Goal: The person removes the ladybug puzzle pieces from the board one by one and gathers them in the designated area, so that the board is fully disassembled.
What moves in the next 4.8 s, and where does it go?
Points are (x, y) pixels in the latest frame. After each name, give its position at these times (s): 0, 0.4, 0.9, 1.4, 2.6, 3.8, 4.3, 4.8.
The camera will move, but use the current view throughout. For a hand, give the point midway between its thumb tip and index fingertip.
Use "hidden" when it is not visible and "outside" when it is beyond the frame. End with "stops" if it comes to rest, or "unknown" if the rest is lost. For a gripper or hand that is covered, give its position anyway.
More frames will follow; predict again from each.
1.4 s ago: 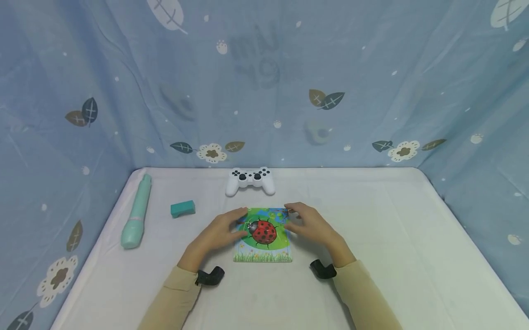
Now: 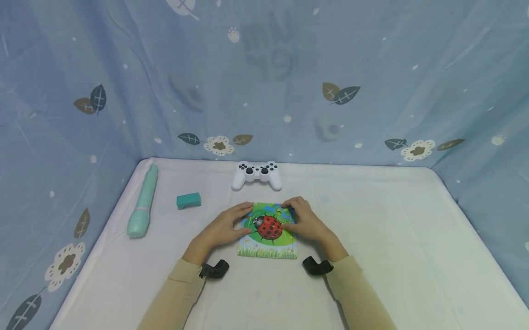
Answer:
blue and green corner puzzle piece: (283, 212) (283, 213) (284, 212) (306, 207) (376, 211) stops
right hand: (283, 218) (286, 215) (287, 213) (310, 206) (383, 210) (304, 205) (276, 213) (273, 215)

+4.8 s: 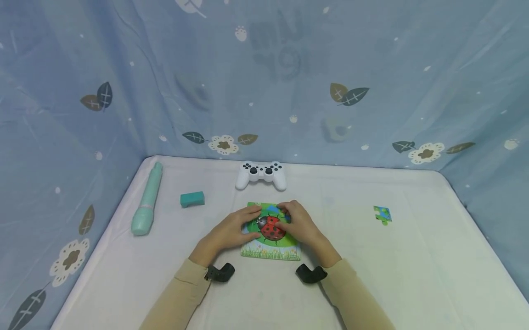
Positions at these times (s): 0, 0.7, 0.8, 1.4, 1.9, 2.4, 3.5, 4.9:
blue, green and red edge puzzle piece: (272, 212) (273, 212) (273, 212) (273, 212) (288, 205) (333, 203) (354, 210) (354, 210)
right hand: (277, 216) (278, 215) (278, 215) (278, 214) (294, 207) (340, 205) (363, 210) (264, 218)

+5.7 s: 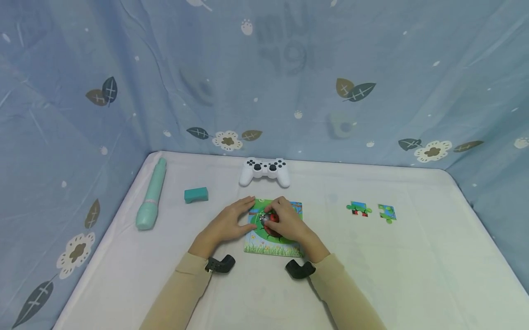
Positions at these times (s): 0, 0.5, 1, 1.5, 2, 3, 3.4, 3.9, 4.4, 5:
green corner puzzle piece with ladybug eye: (260, 207) (261, 208) (261, 207) (264, 205) (277, 199) (332, 201) stops
right hand: (266, 219) (267, 218) (266, 210) (270, 205) (283, 199) (341, 199) (341, 202) (341, 204) (336, 200) (303, 216)

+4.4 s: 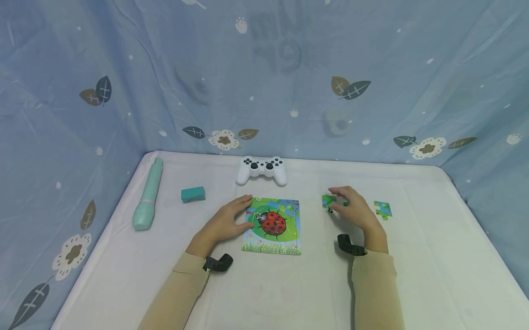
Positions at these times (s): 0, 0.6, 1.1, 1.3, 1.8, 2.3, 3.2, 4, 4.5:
red and light green edge puzzle piece: (287, 225) (287, 225) (287, 225) (287, 225) (287, 223) (288, 222) (303, 217) (380, 226) (387, 230)
left hand: (254, 212) (267, 226) (272, 236) stops
right hand: (332, 197) (300, 214) (287, 227) (285, 227) (287, 226) (290, 226) (307, 219) (385, 228) (393, 232)

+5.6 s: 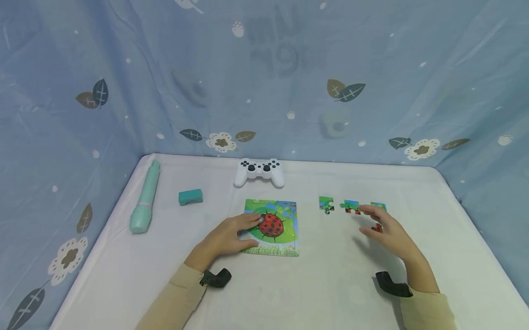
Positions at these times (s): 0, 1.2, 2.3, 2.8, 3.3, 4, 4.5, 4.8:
red black-spotted puzzle piece: (269, 226) (269, 226) (270, 225) (274, 219) (310, 217) (357, 225) stops
right hand: (362, 218) (269, 223) (271, 222) (277, 217) (312, 215) (362, 225) stops

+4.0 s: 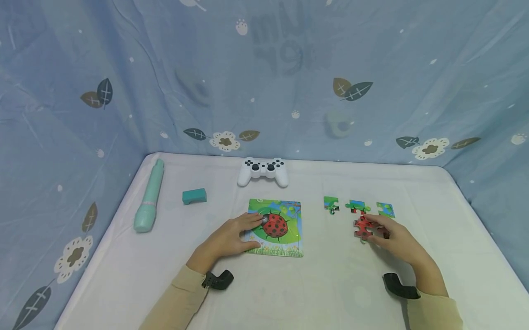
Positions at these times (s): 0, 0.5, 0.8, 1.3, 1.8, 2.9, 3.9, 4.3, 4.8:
green edge puzzle piece with ladybug head: (260, 230) (260, 230) (260, 230) (260, 230) (260, 230) (260, 230) (259, 223) (263, 221) (305, 220)
right hand: (367, 227) (366, 229) (366, 228) (352, 222) (286, 226) (264, 227) (262, 225) (268, 222) (307, 222)

